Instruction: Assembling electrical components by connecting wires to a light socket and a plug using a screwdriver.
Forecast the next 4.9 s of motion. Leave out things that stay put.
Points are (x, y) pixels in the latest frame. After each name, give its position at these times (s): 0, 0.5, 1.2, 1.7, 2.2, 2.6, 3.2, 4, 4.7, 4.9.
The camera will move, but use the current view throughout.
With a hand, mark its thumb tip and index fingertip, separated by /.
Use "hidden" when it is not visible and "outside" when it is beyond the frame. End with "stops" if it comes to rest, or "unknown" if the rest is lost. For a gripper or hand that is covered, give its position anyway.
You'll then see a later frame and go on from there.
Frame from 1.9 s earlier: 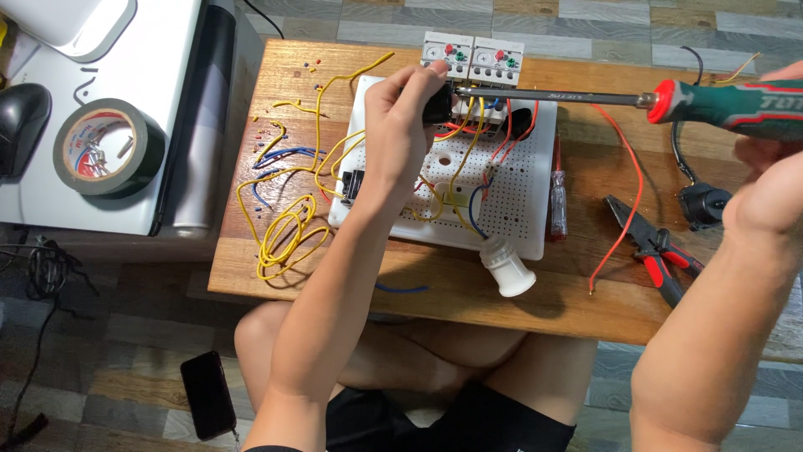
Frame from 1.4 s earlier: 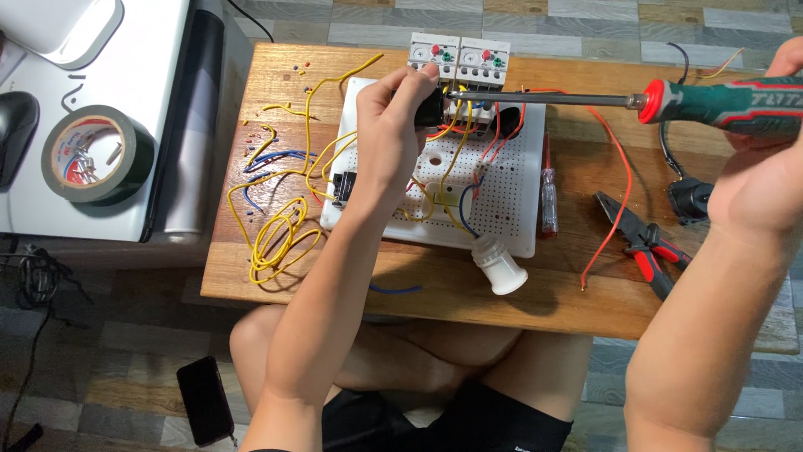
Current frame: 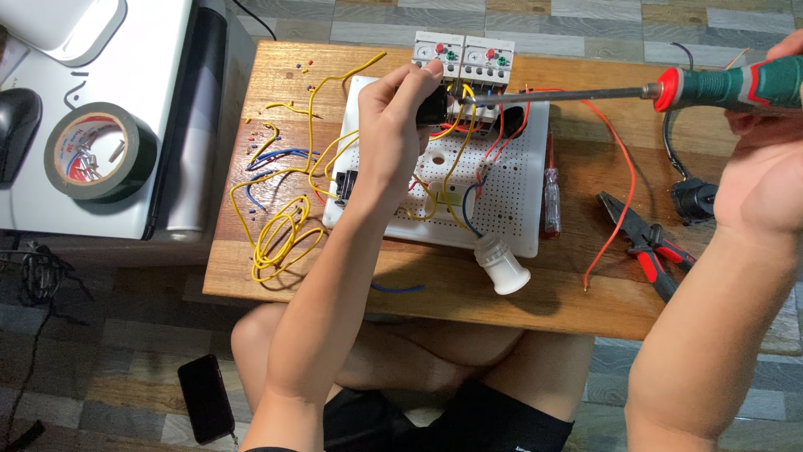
green and red screwdriver: (652, 90) (702, 162) (585, 173) (586, 171) (581, 200) stops
black round lamp socket: (433, 104) (442, 107) (453, 113) (465, 113) (532, 122) (548, 121) (590, 88) (551, 139) (524, 187) (524, 187)
black round lamp socket: (512, 121) (512, 121) (512, 121) (512, 121) (512, 121) (512, 121) (512, 121) (512, 121) (512, 121) (547, 140)
short red wire: (501, 136) (501, 136) (501, 136) (501, 136) (505, 137) (508, 137) (513, 138) stops
left hand: (427, 71)/(432, 105) (437, 72)/(439, 106) (451, 78)/(449, 111) (462, 86)/(462, 113) (531, 156)/(514, 113) (536, 157)/(534, 127) (518, 153)/(512, 139) (512, 151)/(507, 130) (507, 139)/(510, 115) (500, 138)/(510, 91)
right hand: outside/(777, 65) outside/(800, 58) (592, 88)/(603, 88) (595, 90)/(624, 84) (528, 156)/(542, 111) (547, 147)/(558, 100) (580, 104)/(603, 72) (553, 147)/(548, 117) (517, 159)/(520, 129) (514, 158)/(527, 138)

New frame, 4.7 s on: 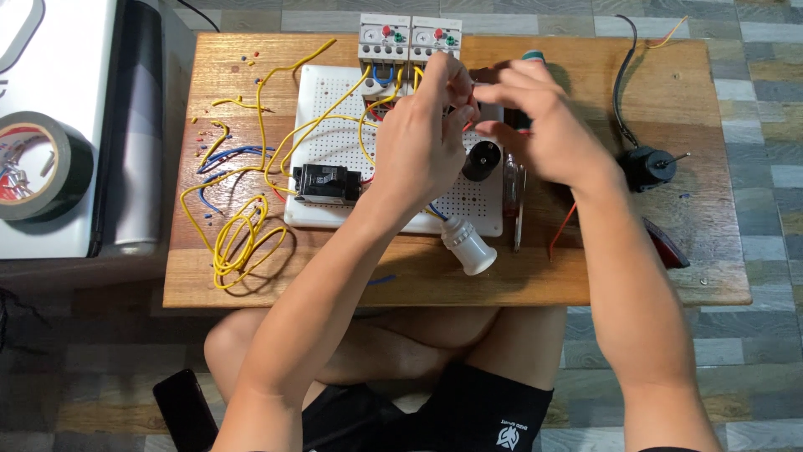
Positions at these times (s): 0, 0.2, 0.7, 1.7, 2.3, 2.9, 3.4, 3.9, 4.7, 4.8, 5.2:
black round lamp socket: (514, 118) (502, 111) (513, 71) (491, 101) (489, 98) (484, 109) hidden hidden (501, 137) (512, 119) (514, 113)
short red wire: (473, 107) (472, 107) (479, 103) (460, 125) (457, 111) (458, 116) (468, 104) (481, 106) (486, 110) stops
left hand: (461, 113)/(460, 86) (454, 112)/(459, 61) (459, 117)/(460, 30) (463, 129)/(471, 38) (480, 131)/(480, 56) (476, 135)/(468, 58) (471, 137)/(469, 52) (470, 133)/(477, 65) (469, 125)/(481, 115) (467, 129)/(481, 118) (473, 132)/(476, 125)
right hand: (474, 133)/(474, 103) (471, 133)/(482, 111) (510, 96)/(519, 63) (505, 123)/(500, 82) (489, 129)/(503, 83) (507, 121)/(499, 76) (475, 116)/(488, 79) (486, 114)/(505, 61) (504, 163)/(501, 122) (507, 145)/(507, 105) (498, 139)/(511, 93)

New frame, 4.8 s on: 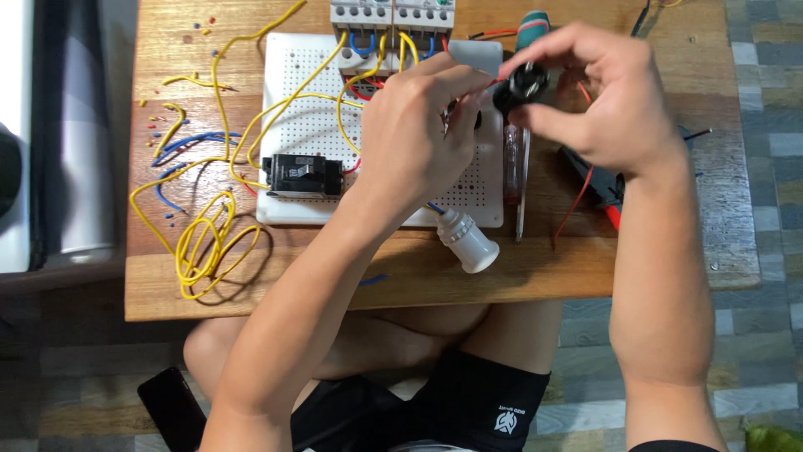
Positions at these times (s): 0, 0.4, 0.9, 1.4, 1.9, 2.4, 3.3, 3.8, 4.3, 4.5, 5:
short red wire: (491, 84) (497, 87) (494, 90) (493, 88) (492, 89) (489, 90) (500, 100) (498, 93) (495, 91) stops
right hand: (515, 118)/(517, 69) (503, 110)/(522, 54) (497, 101)/(527, 51) (496, 97)/(519, 52) (495, 98)/(523, 54) (491, 107)/(516, 56) (515, 108)/(503, 50) (524, 89)/(527, 55) (514, 74)/(520, 73) (509, 75)/(519, 79) (490, 78)/(521, 70)

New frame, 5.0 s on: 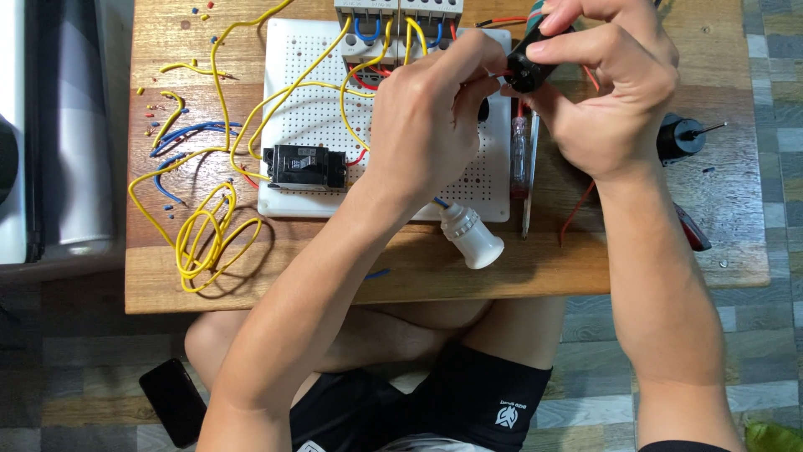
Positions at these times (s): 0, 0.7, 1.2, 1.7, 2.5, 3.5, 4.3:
green and red screwdriver: (534, 118) (534, 118) (534, 118) (534, 118) (534, 118) (540, 97) (690, 61)
black round lamp socket: (529, 65) (526, 66) (523, 62) (522, 54) (504, 65) (501, 108) (499, 135)
short red wire: (501, 75) (501, 78) (501, 81) (487, 83) (467, 87) (471, 113) hidden
left hand: (484, 83)/(493, 69) (485, 82)/(491, 79) (485, 94)/(496, 74) (495, 78)/(504, 71) (490, 99)/(472, 75) (491, 144)/(483, 108) (481, 166)/(483, 133)
right hand: (501, 64)/(535, 56) (493, 84)/(533, 47) (504, 99)/(527, 39) (505, 94)/(522, 30) (485, 98)/(503, 58) (543, 56)/outside outside/(792, 39)

